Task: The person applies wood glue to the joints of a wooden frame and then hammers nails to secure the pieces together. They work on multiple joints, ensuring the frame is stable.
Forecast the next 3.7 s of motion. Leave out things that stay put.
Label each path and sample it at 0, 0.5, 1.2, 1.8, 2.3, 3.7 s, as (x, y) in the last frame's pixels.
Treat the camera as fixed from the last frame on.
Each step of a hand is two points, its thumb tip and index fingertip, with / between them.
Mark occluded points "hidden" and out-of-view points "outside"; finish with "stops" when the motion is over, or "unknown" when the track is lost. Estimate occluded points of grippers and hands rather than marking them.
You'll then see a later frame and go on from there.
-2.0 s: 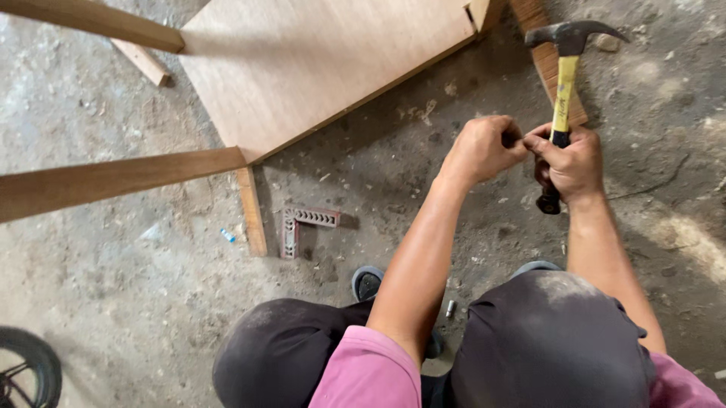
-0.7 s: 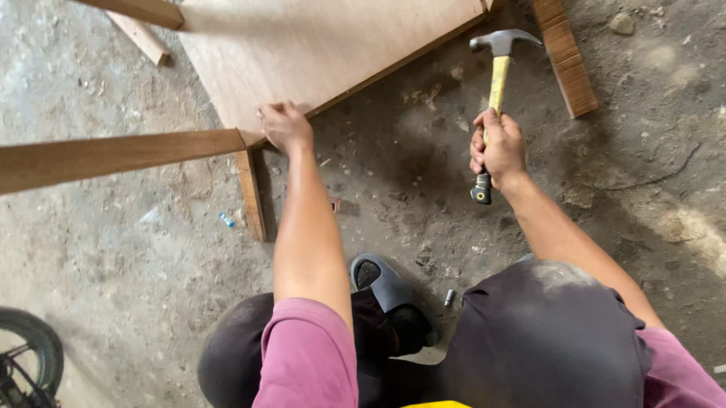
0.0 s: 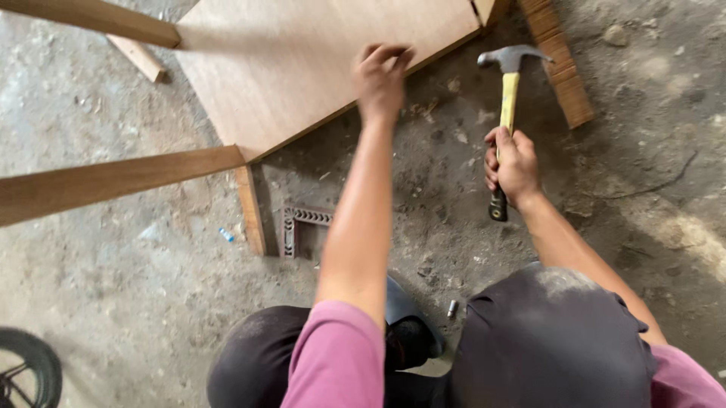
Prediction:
claw hammer with yellow and black handle: (508, 109) (533, 77) (520, 56) (517, 54) (525, 59) (513, 57)
left hand: (408, 52)/(405, 53) (477, 25)/(474, 24) (479, 30)/(475, 24) (482, 27)/(478, 21) (436, 41)/(446, 15) (434, 41)/(443, 18)
right hand: (500, 128)/(489, 142) (534, 119)/(547, 93) (524, 91)/(537, 71) (523, 91)/(531, 74) (523, 87)/(530, 69) (518, 84)/(525, 91)

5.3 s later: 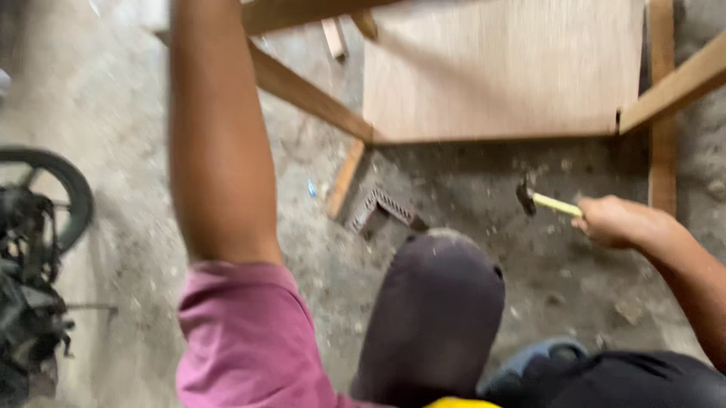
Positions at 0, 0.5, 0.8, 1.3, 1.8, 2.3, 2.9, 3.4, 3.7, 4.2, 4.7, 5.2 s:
claw hammer with yellow and black handle: (558, 205) (537, 210) (479, 136) (505, 117) (471, 106) (459, 146) (427, 141) (426, 142) (425, 144) (431, 135) (419, 142) (424, 139)
right hand: (576, 224)/(588, 221) (556, 235)/(573, 229) (475, 183)/(471, 172) (492, 155)/(492, 156) (466, 129)/(468, 132) (453, 160)/(453, 166) (431, 158)/(441, 160) (430, 162)/(441, 162) (431, 162)/(442, 163) (434, 152)/(442, 158) (426, 155)/(436, 147) (429, 156)/(440, 147)

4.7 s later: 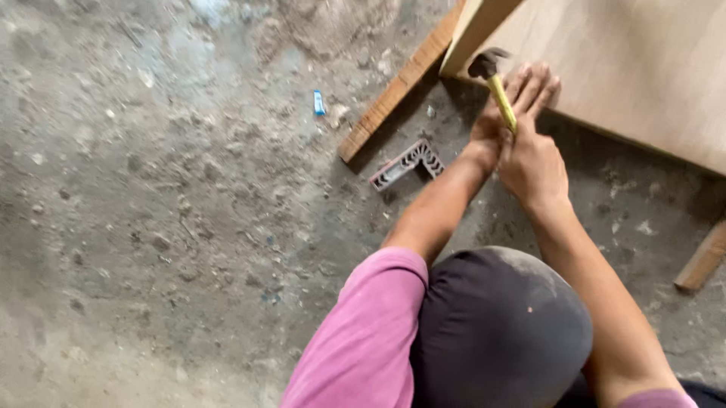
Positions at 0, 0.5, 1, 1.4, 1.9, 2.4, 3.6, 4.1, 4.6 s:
claw hammer with yellow and black handle: (501, 102) (510, 100) (515, 102) (491, 108) (506, 110) (676, 97) (634, 92) (643, 105) (716, 143)
left hand: (523, 102)/(558, 76) (529, 101)/(555, 80) (525, 122)/(553, 91) (518, 122)/(550, 93) (520, 122)/(550, 94) (491, 129)/(489, 81) unknown
right hand: (507, 126)/(519, 117) (509, 128)/(524, 119) (501, 127)/(515, 119) (494, 134)/(504, 132) (491, 140)/(503, 135) (659, 119)/(663, 133) (641, 115)/(639, 128) (646, 130)/(643, 135) (713, 179)/(718, 179)

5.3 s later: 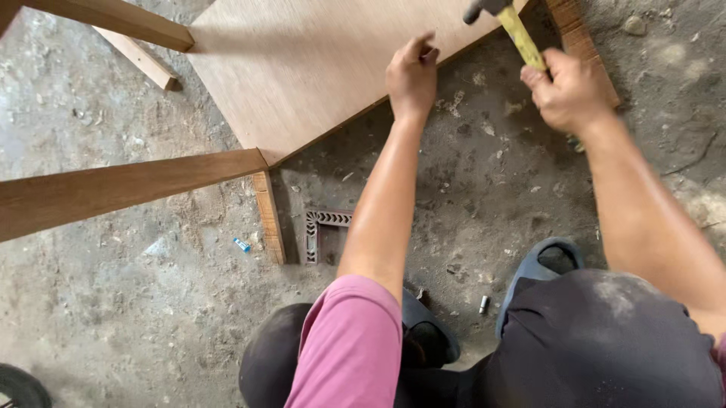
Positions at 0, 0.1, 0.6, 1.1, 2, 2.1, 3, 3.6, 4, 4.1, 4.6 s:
claw hammer with yellow and black handle: (523, 42) (521, 58) (492, 71) (493, 66) (477, 73) (491, 68) (474, 66) (490, 59) (480, 72) (487, 74) (497, 75)
left hand: (434, 50)/(431, 36) (443, 52)/(438, 27) (448, 55)/(429, 19) (451, 55)/(423, 11) (408, 67)/(408, 49) (409, 68)/(410, 49) (401, 61)/(404, 40) (167, 70)/(115, 77) unknown
right hand: (527, 69)/(536, 86) (525, 83)/(533, 96) (498, 92)/(515, 92) (501, 88)/(518, 90) (489, 96)/(502, 99) (493, 92)/(504, 95) (486, 87)/(499, 83) (484, 83)/(492, 90) (475, 92)/(485, 96) (482, 92)/(492, 97) (489, 97)/(500, 103)

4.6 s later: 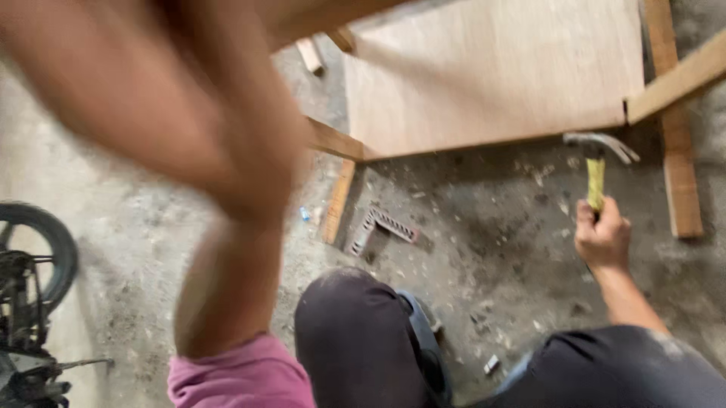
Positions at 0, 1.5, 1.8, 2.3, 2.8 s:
claw hammer with yellow and black handle: (596, 186) (527, 156) (524, 159) (527, 155) (532, 157)
left hand: (352, 51)/(337, 23) (487, 143)/(479, 113) (489, 142)/(480, 108) (490, 140)/(474, 101) (464, 144)/(464, 131)
right hand: (581, 201)/(588, 210) (530, 175)/(545, 183) stops

